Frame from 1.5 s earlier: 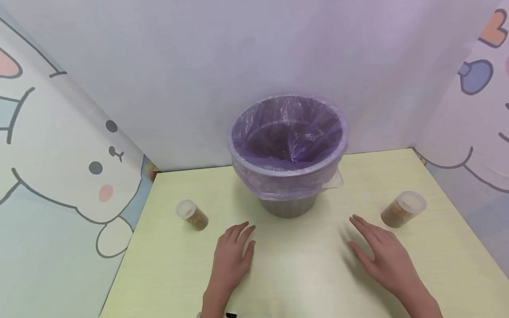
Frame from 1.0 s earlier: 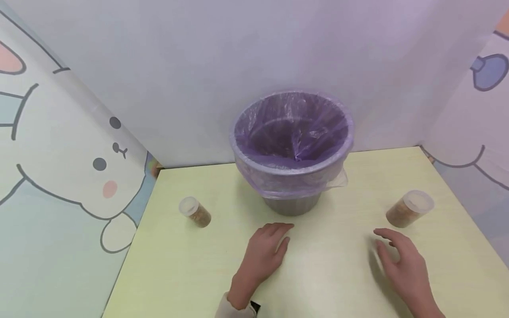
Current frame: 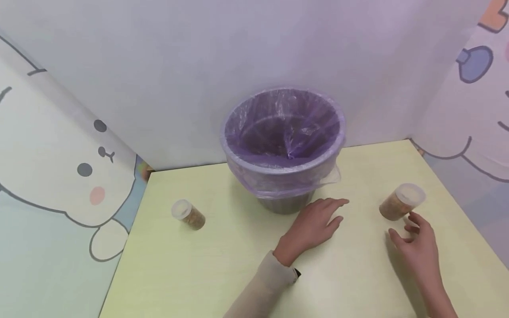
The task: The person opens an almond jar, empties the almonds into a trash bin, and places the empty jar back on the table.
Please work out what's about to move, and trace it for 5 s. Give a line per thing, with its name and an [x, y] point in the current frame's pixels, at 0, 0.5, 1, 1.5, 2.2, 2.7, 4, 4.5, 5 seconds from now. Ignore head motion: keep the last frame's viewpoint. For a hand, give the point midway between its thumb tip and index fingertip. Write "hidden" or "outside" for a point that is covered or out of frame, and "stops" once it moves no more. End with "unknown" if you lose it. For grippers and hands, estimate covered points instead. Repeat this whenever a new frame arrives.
clear plastic almond jar: [398, 204] [398, 204] [395, 203] [381, 212] [344, 226] [341, 222] [310, 214] [305, 212] [309, 221]
translucent round jar lid: [411, 194] [411, 194] [408, 193] [382, 198] [339, 215] [322, 213] [281, 209] [280, 205] [290, 214]
left hand: [348, 211] [370, 199] [379, 198] [386, 197] [348, 220] [329, 219] [290, 209] [287, 208] [295, 220]
right hand: [408, 224] [404, 213] [402, 210] [385, 215] [351, 232] [342, 227] [317, 217] [309, 217] [303, 225]

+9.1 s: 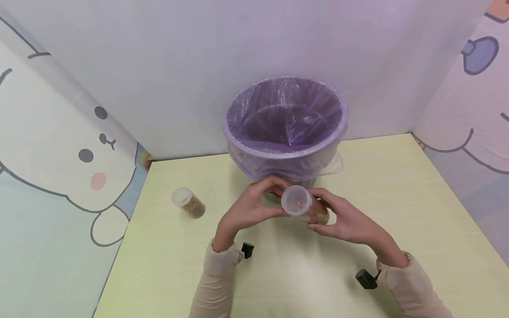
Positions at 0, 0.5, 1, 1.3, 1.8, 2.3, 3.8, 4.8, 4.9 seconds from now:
translucent round jar lid: [296, 201] [289, 206] stops

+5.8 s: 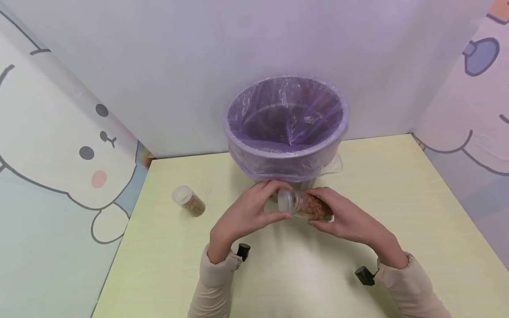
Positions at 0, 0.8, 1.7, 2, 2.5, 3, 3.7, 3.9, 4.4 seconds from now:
translucent round jar lid: [285, 201] [283, 212] [278, 221] [277, 221] [276, 226] [282, 233] [281, 237] stops
left hand: [292, 206] [289, 219] [282, 224] [278, 225] [271, 233] [274, 243] [278, 243] [278, 242] [282, 240]

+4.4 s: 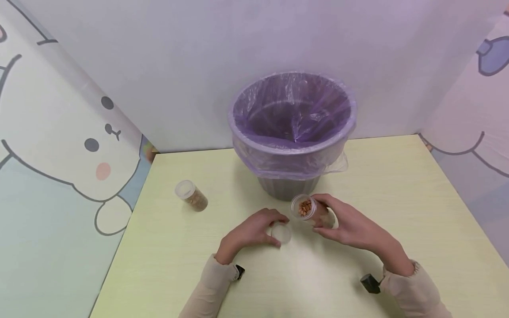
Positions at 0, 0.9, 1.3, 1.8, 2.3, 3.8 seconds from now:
clear plastic almond jar: [313, 212] [320, 210] [346, 199] [388, 158] [386, 100] [360, 92]
left hand: [285, 238] [283, 238] [279, 230] [252, 189] [215, 122] [233, 115]
right hand: [314, 218] [322, 216] [348, 208] [392, 163] [393, 109] [363, 93]

